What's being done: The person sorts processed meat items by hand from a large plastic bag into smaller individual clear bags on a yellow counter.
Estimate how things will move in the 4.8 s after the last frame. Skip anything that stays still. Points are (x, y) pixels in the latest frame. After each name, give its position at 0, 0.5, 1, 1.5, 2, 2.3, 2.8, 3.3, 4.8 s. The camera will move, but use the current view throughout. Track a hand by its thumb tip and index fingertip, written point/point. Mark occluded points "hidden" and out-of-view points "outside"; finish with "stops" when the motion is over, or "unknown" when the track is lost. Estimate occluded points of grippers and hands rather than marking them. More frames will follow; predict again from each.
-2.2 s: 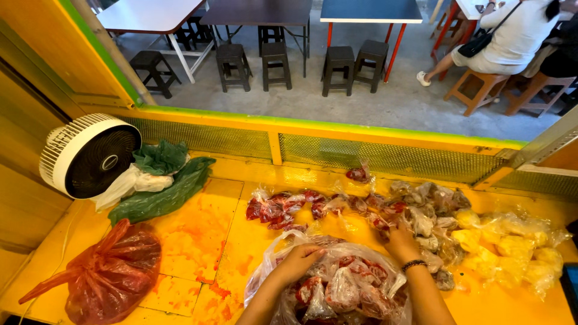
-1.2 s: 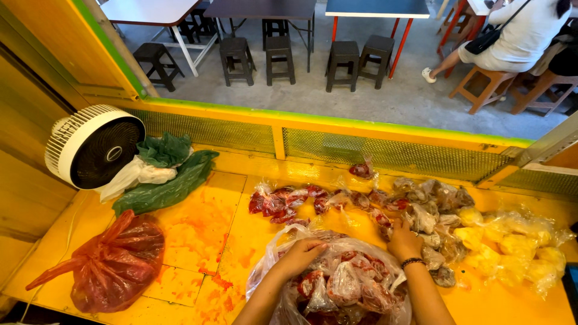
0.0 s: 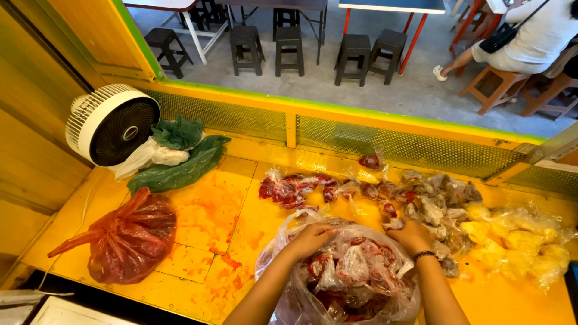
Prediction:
large translucent plastic bag of meat packets: (340, 269) (339, 279) (340, 282) (340, 283) (338, 283) (335, 283) (338, 285) (339, 287) (336, 291)
small clear packet of red meat: (394, 224) (394, 228) (395, 232) (389, 226) (375, 231) (356, 238) (336, 250) (329, 256) hidden
left hand: (335, 232)/(337, 233) (334, 235)/(336, 234) (334, 236)/(336, 235) (333, 236)/(336, 235) (334, 236)/(335, 237) (333, 235)/(336, 235) (331, 228)/(335, 226) (339, 223)/(343, 225) (348, 238)/(350, 234)
right hand: (385, 233)/(396, 222) (387, 236)/(402, 221) (394, 237)/(399, 236) (394, 235)/(400, 229) (373, 242)/(376, 228) (357, 250)/(357, 233) (339, 265)/(338, 241) (335, 271)/(333, 243) (334, 257)/(340, 251)

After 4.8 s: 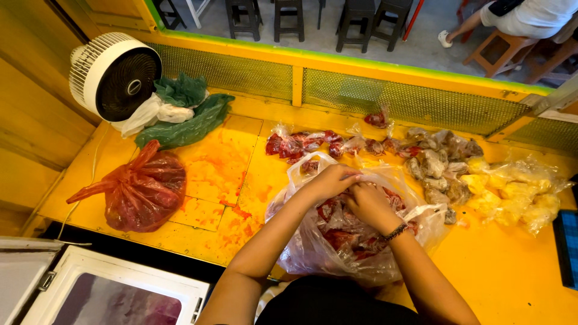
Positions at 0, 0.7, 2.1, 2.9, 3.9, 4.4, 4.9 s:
left hand: (358, 179)/(360, 177) (358, 180)/(359, 178) (355, 185)/(359, 182) (354, 183)/(357, 180) (355, 183)/(358, 180) (354, 183)/(360, 179) (345, 176)/(352, 173)
right hand: (344, 198)/(349, 193) (345, 204)/(343, 193) (345, 220)/(349, 197) (345, 219)/(350, 194) (348, 217)/(351, 200) (354, 187)/(350, 176) (342, 159)/(341, 152)

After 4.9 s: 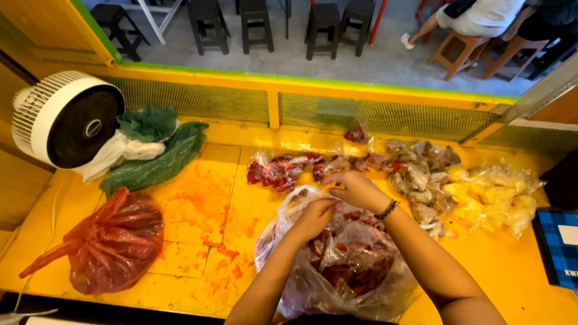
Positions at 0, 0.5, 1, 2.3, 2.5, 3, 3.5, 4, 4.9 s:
large translucent plastic bag of meat packets: (338, 256) (336, 231) (331, 225) (329, 223) (330, 224) (331, 230) (333, 235) (336, 240) (341, 248)
small clear packet of dark red meat: (320, 170) (317, 171) (314, 174) (311, 177) (312, 177) (317, 175) (328, 170) (333, 179) (337, 212)
left hand: (333, 208)/(340, 203) (333, 201)/(335, 201) (331, 198)/(332, 197) (329, 196)/(331, 196) (328, 197)/(331, 198) (328, 199)/(331, 199) (327, 200)/(327, 202) stops
right hand: (329, 192)/(326, 183) (317, 183)/(315, 170) (312, 179)/(306, 167) (312, 185)/(314, 182) (315, 186)/(314, 184) (322, 182)/(315, 177) (328, 182)/(321, 171) (330, 191)/(325, 178) (337, 228)/(326, 213)

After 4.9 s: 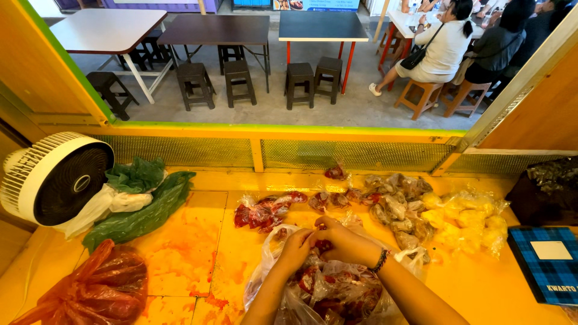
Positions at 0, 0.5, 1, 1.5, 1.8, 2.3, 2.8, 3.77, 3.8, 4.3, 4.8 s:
large translucent plastic bag of meat packets: (332, 282) (334, 282) (333, 282) (333, 282) (333, 282) (332, 282) (333, 283) (316, 280) (314, 283) stops
small clear packet of dark red meat: (323, 245) (322, 253) (321, 257) (320, 259) (320, 256) hidden hidden hidden hidden hidden hidden
right hand: (325, 260)/(313, 247) (324, 267)/(314, 256) (324, 269)/(311, 257) (323, 269)/(311, 257) (322, 267)/(314, 256) (319, 267)/(312, 253) (317, 258)/(312, 250) (284, 234)/(282, 227) (282, 235)/(280, 228) (275, 243)/(260, 226) (279, 244)/(262, 229)

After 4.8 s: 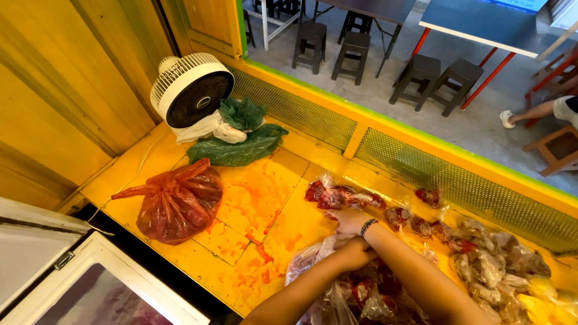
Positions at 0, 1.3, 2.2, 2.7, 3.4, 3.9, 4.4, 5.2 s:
large translucent plastic bag of meat packets: (356, 289) (356, 288) (358, 289) (360, 290) (370, 300) (375, 301) (378, 302) (379, 307)
small knotted clear packet of red meat: (331, 215) (332, 206) (339, 205) (343, 205) (365, 203) (404, 238) (403, 271) (401, 282)
right hand: (338, 232)/(327, 210) (332, 221)/(328, 218) (340, 234)/(338, 215) (335, 234)/(339, 214) (369, 213)/(359, 202) (405, 256)/(398, 236) (402, 289)/(392, 265) (405, 304)/(400, 278)

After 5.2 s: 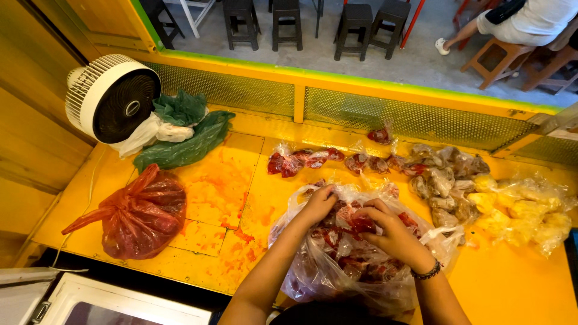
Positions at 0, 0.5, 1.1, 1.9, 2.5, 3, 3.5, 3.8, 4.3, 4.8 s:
large translucent plastic bag of meat packets: (350, 249) (350, 247) (351, 247) (352, 250) (354, 254) (349, 259) (348, 257) (353, 247) (346, 231) (346, 219)
small knotted clear packet of red meat: (354, 219) (350, 218) (349, 216) (348, 216) (345, 218) (343, 218) (341, 217) (343, 211) stops
left hand: (337, 195)/(341, 190) (335, 196)/(341, 191) (336, 196)/(340, 192) (341, 196)/(345, 186) (362, 189)/(366, 181) (358, 203)/(368, 196) (343, 196)/(349, 184) (329, 176)/(332, 165) (301, 158)/(303, 151) (291, 164)/(292, 155)
right hand: (362, 237)/(352, 216) (363, 237)/(351, 213) (362, 234)/(349, 212) (372, 215)/(369, 199) (351, 232)/(346, 211) (348, 218)/(347, 211) (352, 227)/(343, 207) (352, 222)/(346, 204) (352, 215)/(345, 199) (353, 219)/(342, 201)

